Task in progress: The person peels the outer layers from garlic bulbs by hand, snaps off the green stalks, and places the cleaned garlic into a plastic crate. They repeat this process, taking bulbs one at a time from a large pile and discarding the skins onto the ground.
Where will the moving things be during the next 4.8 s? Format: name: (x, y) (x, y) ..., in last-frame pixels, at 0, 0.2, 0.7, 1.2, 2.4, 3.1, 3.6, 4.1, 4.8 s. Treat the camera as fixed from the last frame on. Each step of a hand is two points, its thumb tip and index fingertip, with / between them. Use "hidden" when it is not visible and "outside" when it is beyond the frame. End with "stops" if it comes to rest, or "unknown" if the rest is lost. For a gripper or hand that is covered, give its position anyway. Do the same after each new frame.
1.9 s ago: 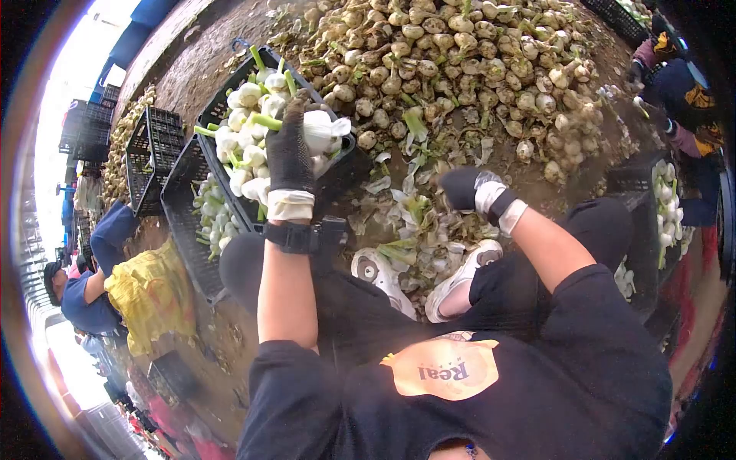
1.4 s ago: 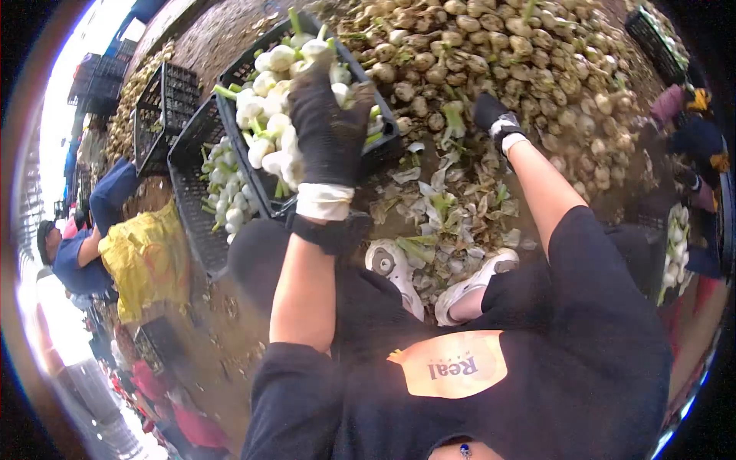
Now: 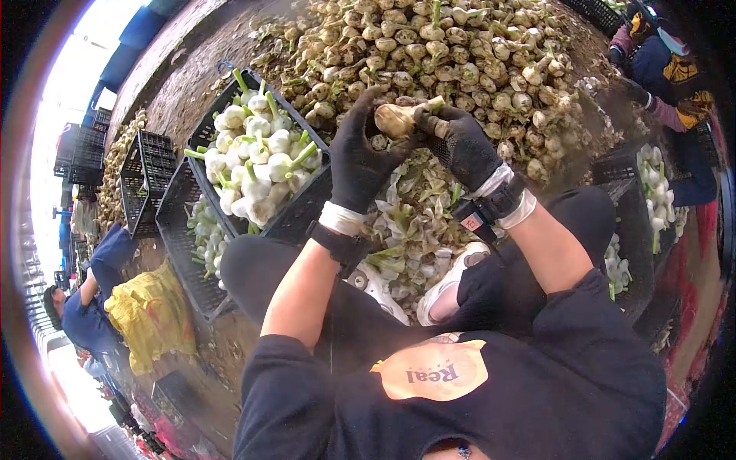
garlic bulb with green stalk: (394, 120) (394, 124) (392, 129) (379, 106) (358, 121) hidden hidden hidden hidden
left hand: (403, 135)/(375, 88) (377, 120)/(377, 101) (357, 112)/(398, 120) (381, 132)/(361, 91) (353, 122)/(349, 94) (282, 108)/(243, 87) (300, 111)/(276, 85) (347, 116)/(333, 93) (412, 135)/(392, 91)
right hand: (414, 114)/(400, 111) (412, 116)/(402, 110) (410, 117)/(406, 102) (411, 128)/(402, 112) (368, 142)/(366, 143) (422, 159)/(418, 153) (403, 166)/(395, 160) (396, 122)/(391, 118) (415, 104)/(401, 108)

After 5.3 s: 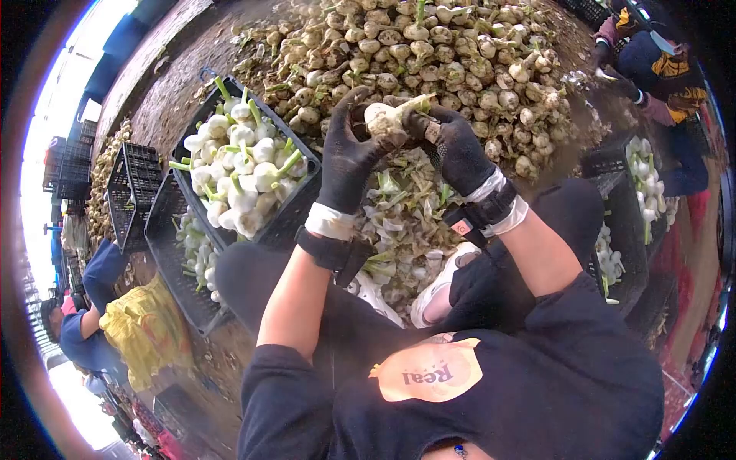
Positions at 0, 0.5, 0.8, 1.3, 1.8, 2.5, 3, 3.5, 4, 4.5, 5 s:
garlic bulb with green stalk: (384, 120) (381, 128) (380, 121) (368, 122) (373, 135) (367, 137) (389, 142) (375, 132) (375, 125) (346, 130) (260, 121)
left hand: (400, 134)/(361, 88) (355, 113)/(366, 98) (366, 116)/(383, 108) (385, 139)/(359, 95) (361, 118)/(378, 102) (393, 155)/(360, 88) (392, 147)/(380, 103) (390, 140)/(375, 104) (374, 126)/(371, 105) (363, 133)/(348, 107) (257, 111)/(249, 97)
right hand: (401, 122)/(390, 115) (395, 126)/(389, 116) (402, 121)/(405, 112) (408, 130)/(401, 110) (405, 118)/(408, 100) (392, 142)/(391, 124) (412, 129)/(410, 114) (406, 133)/(400, 120) (401, 130)/(395, 114) (394, 194)/(376, 178) (393, 185)/(376, 178)

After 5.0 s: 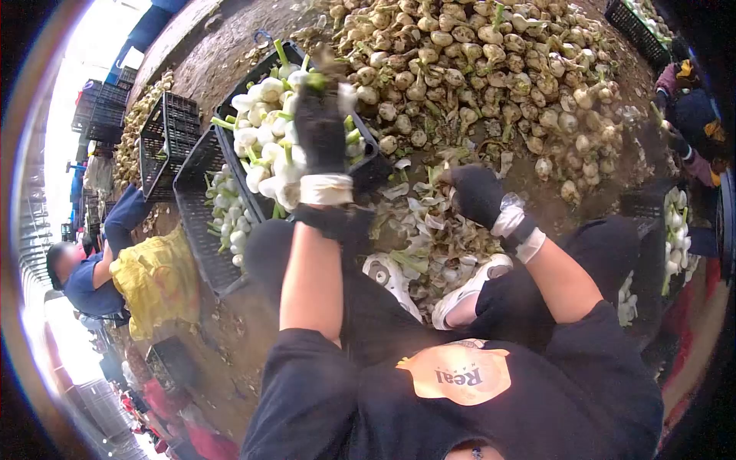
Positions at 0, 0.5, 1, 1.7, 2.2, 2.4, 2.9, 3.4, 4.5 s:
garlic bulb with green stalk: hidden hidden (457, 136) (466, 125) (442, 138) (452, 130) (442, 143) (405, 130) hidden
left hand: (329, 83)/(322, 67) (369, 92)/(346, 65) (417, 119)/(407, 89) (469, 145)/(462, 102) (415, 111)/(454, 115) (431, 108)/(446, 120) (428, 119)/(439, 100) (410, 120)/(404, 93) (337, 86)/(347, 84)
right hand: (448, 187)/(432, 175) (455, 140)/(462, 139) (476, 127)/(469, 124) (476, 125)/(460, 130) (468, 139)/(469, 123) (462, 137)/(471, 119) (464, 124)/(469, 115) (429, 162)/(425, 136) (428, 137)/(435, 128)

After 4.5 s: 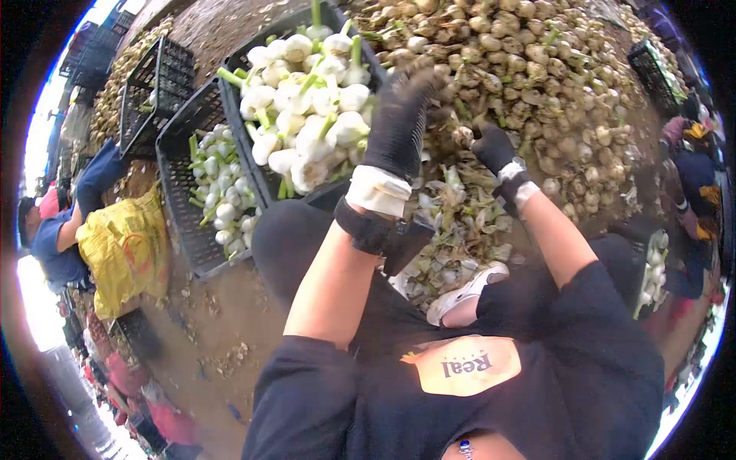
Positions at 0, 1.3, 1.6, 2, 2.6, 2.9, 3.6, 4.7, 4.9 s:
garlic bulb with green stalk: (462, 137) (524, 143) (506, 126) (538, 158) (539, 157) (527, 159) (519, 163) (532, 161) (533, 156)
left hand: (427, 71)/(428, 71) (533, 162)/(520, 121) (508, 146)/(504, 118) (539, 173)/(536, 121) (547, 180)/(540, 124) (528, 145)/(512, 120) (535, 180)/(528, 156) (529, 171)/(522, 130) (532, 161)/(529, 136)
right hand: (457, 138)/(464, 131) (535, 155)/(527, 137) (576, 143)/(560, 123) (553, 154)/(530, 137) (548, 155)/(530, 143) (536, 162)/(526, 151) (533, 168)/(539, 155) (546, 171)/(549, 157) (545, 160)/(548, 149)

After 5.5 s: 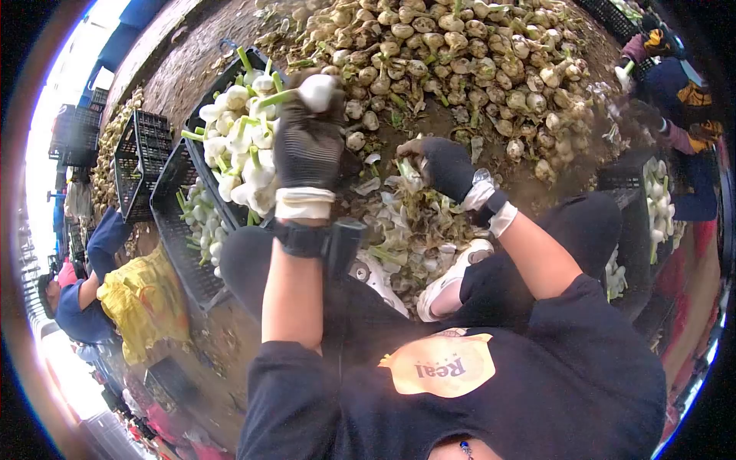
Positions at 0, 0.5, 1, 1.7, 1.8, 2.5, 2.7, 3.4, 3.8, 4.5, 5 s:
garlic bulb with green stalk: hidden hidden (378, 108) (427, 110) (428, 112) (421, 111) (413, 107) (428, 111) (422, 108) (414, 115) (407, 127)
left hand: (301, 92)/(306, 77) (167, 137)/(184, 104) (385, 115)/(351, 90) (437, 132)/(414, 86) (440, 132)/(419, 86) (440, 134)/(418, 81) (432, 124)/(400, 74) (439, 125)/(419, 71) (434, 115)/(401, 71) (399, 104)/(422, 102) (429, 152)/(420, 116)
right hand: (414, 162)/(396, 150) (345, 146)/(345, 141) (385, 115)/(379, 96) (437, 109)/(432, 85) (432, 112)/(431, 88) (445, 86)/(423, 95) (423, 98)/(415, 95) (436, 97)/(419, 99) (441, 104)/(430, 97) (441, 110)/(434, 98) (446, 121)/(434, 102)

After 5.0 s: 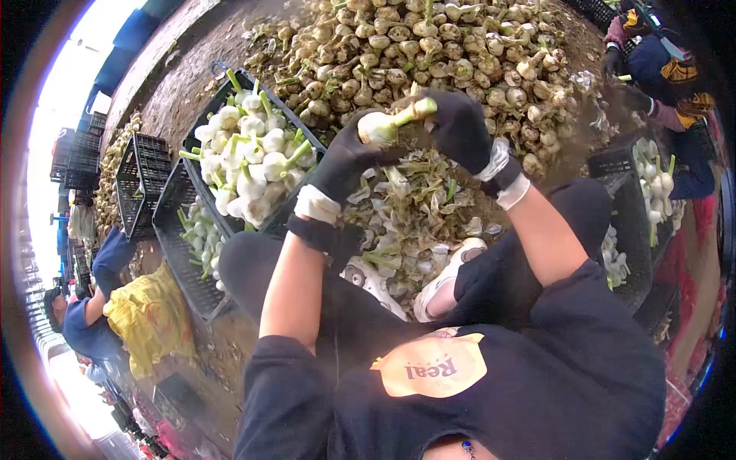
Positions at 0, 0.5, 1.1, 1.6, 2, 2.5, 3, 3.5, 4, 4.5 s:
garlic bulb with green stalk: (377, 129) (385, 138) (375, 122) (387, 123) (386, 123) (380, 123) (366, 124) (393, 137) (376, 127) (383, 140)
left hand: (398, 150)/(390, 118) (397, 160)/(383, 122) (382, 137)/(363, 104) (401, 138)/(365, 91) (390, 138)/(362, 100) (333, 109)/(380, 108) (390, 134)/(358, 100) (396, 170)/(383, 117) (375, 150)/(356, 98) (394, 146)/(379, 88)
right hand: (416, 120)/(400, 103) (447, 86)/(441, 70) (394, 118)/(395, 98) (380, 121)/(382, 109) (394, 113)/(388, 113) (394, 116)/(392, 104) (410, 123)/(394, 108) (408, 108)/(412, 99) (415, 127)/(407, 113) (400, 131)/(393, 120)

